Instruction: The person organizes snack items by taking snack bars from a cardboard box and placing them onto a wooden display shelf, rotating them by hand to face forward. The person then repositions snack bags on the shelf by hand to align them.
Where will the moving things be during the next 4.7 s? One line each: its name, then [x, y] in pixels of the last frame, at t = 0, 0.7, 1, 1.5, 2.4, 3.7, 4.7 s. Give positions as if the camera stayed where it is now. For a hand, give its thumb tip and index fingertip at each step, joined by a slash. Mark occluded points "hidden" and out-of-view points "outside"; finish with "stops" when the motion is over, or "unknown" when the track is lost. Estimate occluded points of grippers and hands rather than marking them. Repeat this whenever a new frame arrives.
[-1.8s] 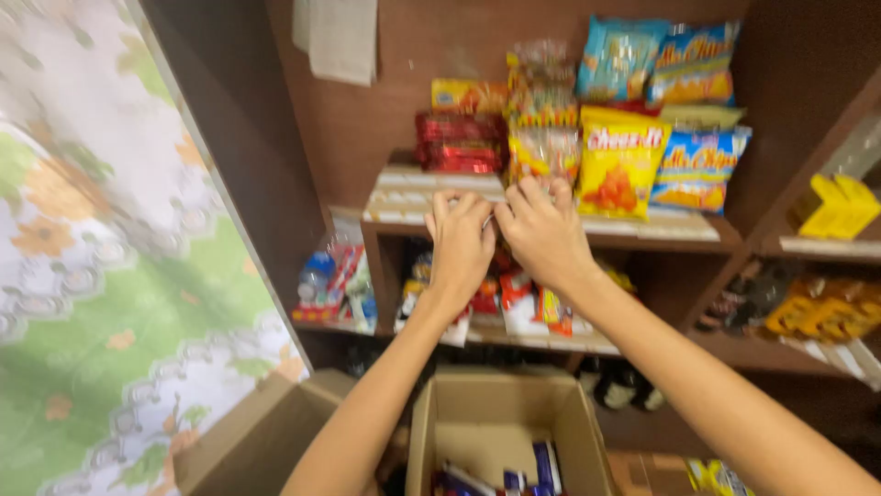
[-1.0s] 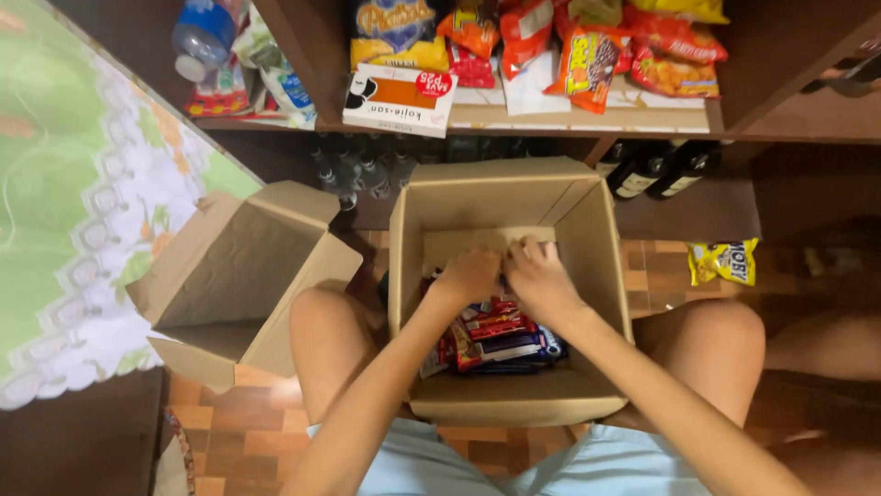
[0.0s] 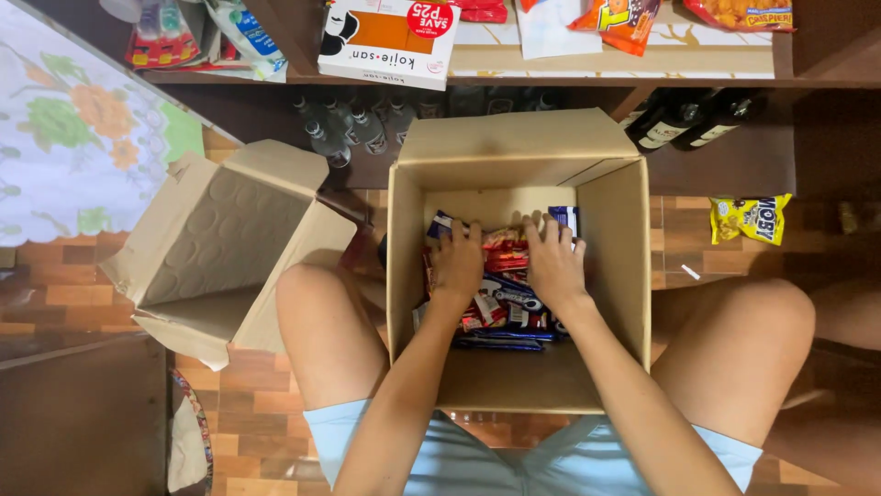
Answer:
red Beng-Beng snack bars: hidden hidden hidden [465, 292] [515, 275] [519, 280] [519, 283]
left hand: [482, 252]/[473, 227] [466, 307]/[461, 290] [472, 239]/[460, 231] [467, 297]/[462, 291] [488, 267]/[489, 242] [506, 302]/[511, 265] [507, 268]/[496, 269]
right hand: [541, 261]/[532, 218] [510, 337]/[479, 318] [502, 353]/[479, 336] [472, 358]/[460, 342] [532, 319]/[529, 253] [523, 298]/[524, 274] [508, 298]/[528, 279]

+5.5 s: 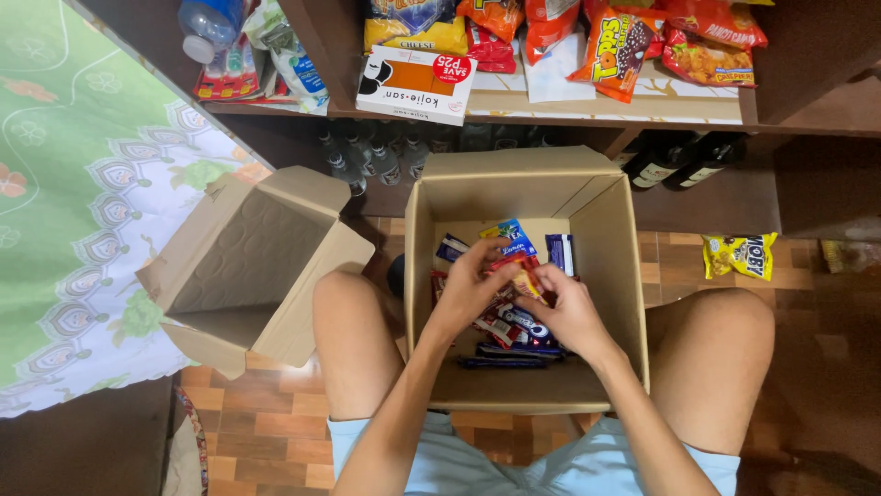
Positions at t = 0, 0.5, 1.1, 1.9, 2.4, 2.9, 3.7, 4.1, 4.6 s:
red Beng-Beng snack bars: [520, 277] [544, 258] [532, 284] [525, 301] [651, 407] hidden hidden outside outside
left hand: [514, 266]/[510, 247] [503, 257]/[508, 255] [497, 258]/[496, 258] [505, 314]/[505, 282] [531, 386]/[563, 309] unknown
right hand: [517, 304]/[525, 283] [579, 262]/[581, 238] [541, 294]/[540, 268] [547, 318]/[545, 287] [687, 365]/[698, 277] unknown

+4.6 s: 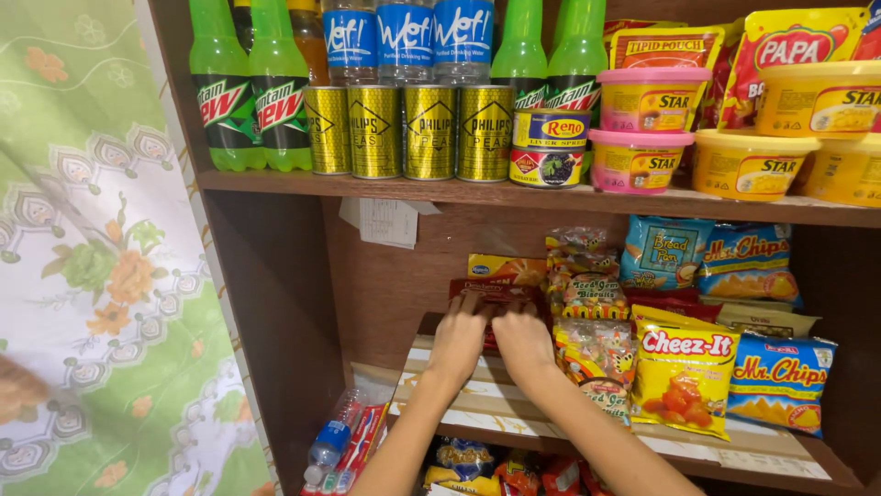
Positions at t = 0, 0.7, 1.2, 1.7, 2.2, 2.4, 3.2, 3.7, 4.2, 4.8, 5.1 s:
red Beng-Beng snack bars: [493, 296] [509, 312] hidden hidden hidden hidden hidden hidden hidden hidden hidden
left hand: [475, 329]/[491, 310] [522, 349]/[527, 339] outside outside outside outside outside outside outside outside outside
right hand: [511, 337]/[508, 338] [547, 366]/[540, 348] outside outside outside outside outside outside outside outside outside

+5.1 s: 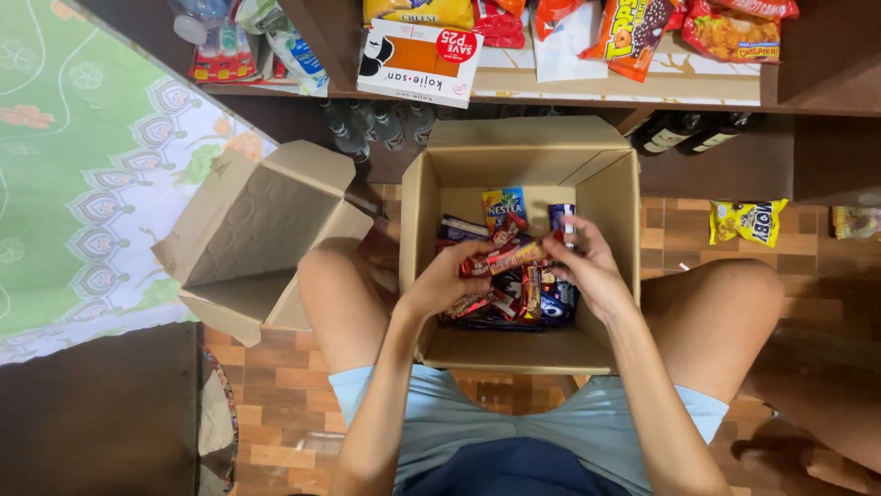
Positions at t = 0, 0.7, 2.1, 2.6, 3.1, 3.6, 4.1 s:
red Beng-Beng snack bars: [512, 256] [527, 299] [541, 354] [530, 341] [519, 323] [536, 334] [531, 335]
left hand: [487, 287]/[492, 247] [493, 274]/[490, 280] [525, 321]/[513, 319] [524, 321]/[495, 332] [503, 293]/[485, 308] [497, 288]/[486, 322] [525, 350]/[513, 301]
right hand: [550, 244]/[565, 220] [604, 297]/[608, 283] [513, 361]/[513, 349] [510, 352]/[507, 339] [507, 332]/[510, 329] [537, 355]/[540, 358] [534, 351]/[540, 317]

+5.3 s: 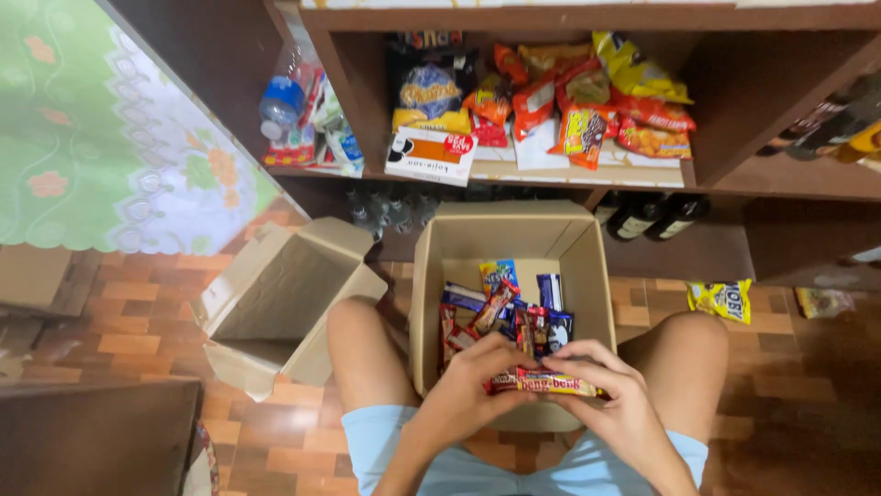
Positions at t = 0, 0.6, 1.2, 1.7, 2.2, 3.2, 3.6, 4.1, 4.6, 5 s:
red Beng-Beng snack bars: [545, 383] [582, 378] outside outside outside outside outside outside outside hidden
left hand: [530, 399]/[529, 364] [493, 415]/[521, 367] unknown
right hand: [556, 406]/[549, 363] [636, 399]/[649, 344] unknown

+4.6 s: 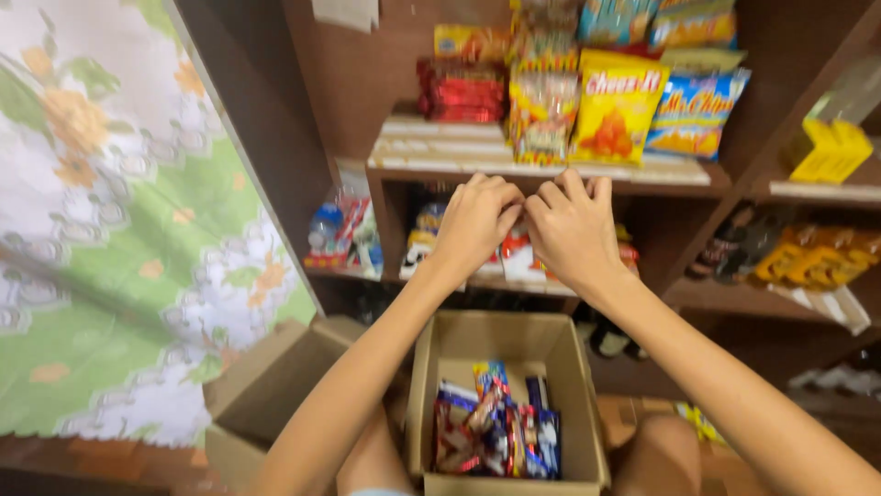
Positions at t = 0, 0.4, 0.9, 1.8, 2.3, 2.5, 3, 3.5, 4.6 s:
red Beng-Beng snack bars: hidden hidden [505, 464] [501, 412] [503, 421] [506, 419] [506, 415] [499, 398] [512, 395]
left hand: [517, 208]/[515, 204] [513, 356]/[512, 354] [491, 460]/[491, 456] [498, 404]/[495, 400] [492, 405]/[489, 421] [486, 399]/[487, 417] [490, 408]/[489, 406] [479, 387]/[479, 392] [492, 399]/[491, 371]
right hand: [530, 217]/[537, 211] [525, 364]/[531, 362] [513, 471]/[507, 455] [510, 432]/[515, 425] [510, 431]/[512, 411] [510, 431]/[515, 410] [498, 424]/[504, 397] [498, 405]/[503, 381] [537, 414]/[534, 386]

